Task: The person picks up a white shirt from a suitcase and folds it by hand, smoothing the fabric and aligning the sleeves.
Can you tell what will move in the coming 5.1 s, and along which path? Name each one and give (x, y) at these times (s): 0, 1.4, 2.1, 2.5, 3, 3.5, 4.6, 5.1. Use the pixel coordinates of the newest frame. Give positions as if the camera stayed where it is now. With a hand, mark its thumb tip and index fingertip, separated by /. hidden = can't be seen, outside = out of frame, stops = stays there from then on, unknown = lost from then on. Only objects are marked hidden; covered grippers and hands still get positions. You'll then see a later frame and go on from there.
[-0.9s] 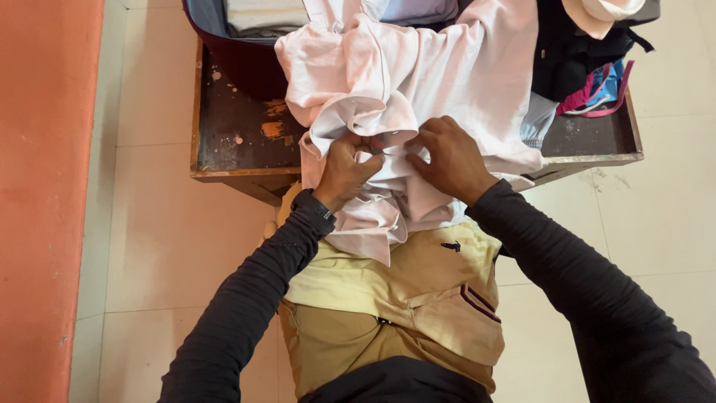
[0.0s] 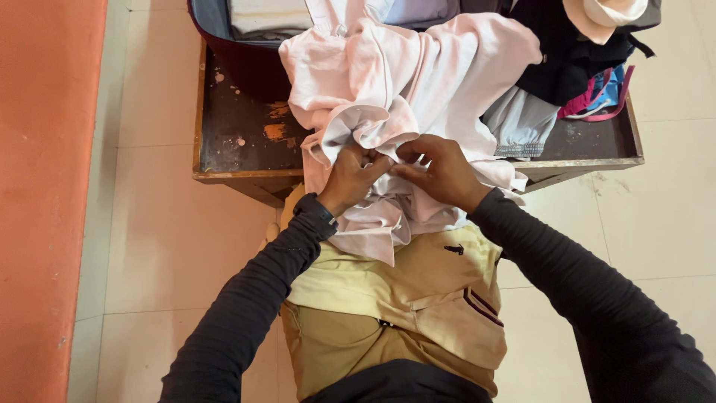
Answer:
white button-up shirt: (401, 123) (399, 125) (399, 123) (393, 123) (380, 125) (381, 125) (380, 129) (372, 126)
left hand: (388, 161)/(387, 156) (394, 167)/(395, 148) (385, 164)/(391, 158) (403, 176)/(390, 147) (394, 168)/(384, 174) (394, 171)/(389, 177) (397, 171)/(399, 166) (390, 157)/(389, 156)
right hand: (397, 170)/(402, 155) (404, 156)/(403, 156) (399, 157)/(403, 153) (436, 123)/(426, 125) (402, 176)/(417, 163) (407, 161)/(419, 160) (410, 169)/(419, 158) (407, 169)/(404, 160)

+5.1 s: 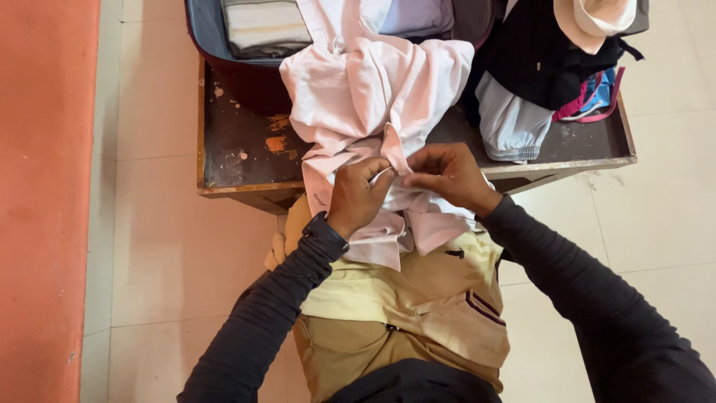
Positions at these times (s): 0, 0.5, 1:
left hand: (393, 169)/(392, 168) (405, 187)/(393, 173) (396, 181)/(374, 146)
right hand: (410, 180)/(407, 170) (414, 170)/(420, 168) (427, 153)/(437, 150)

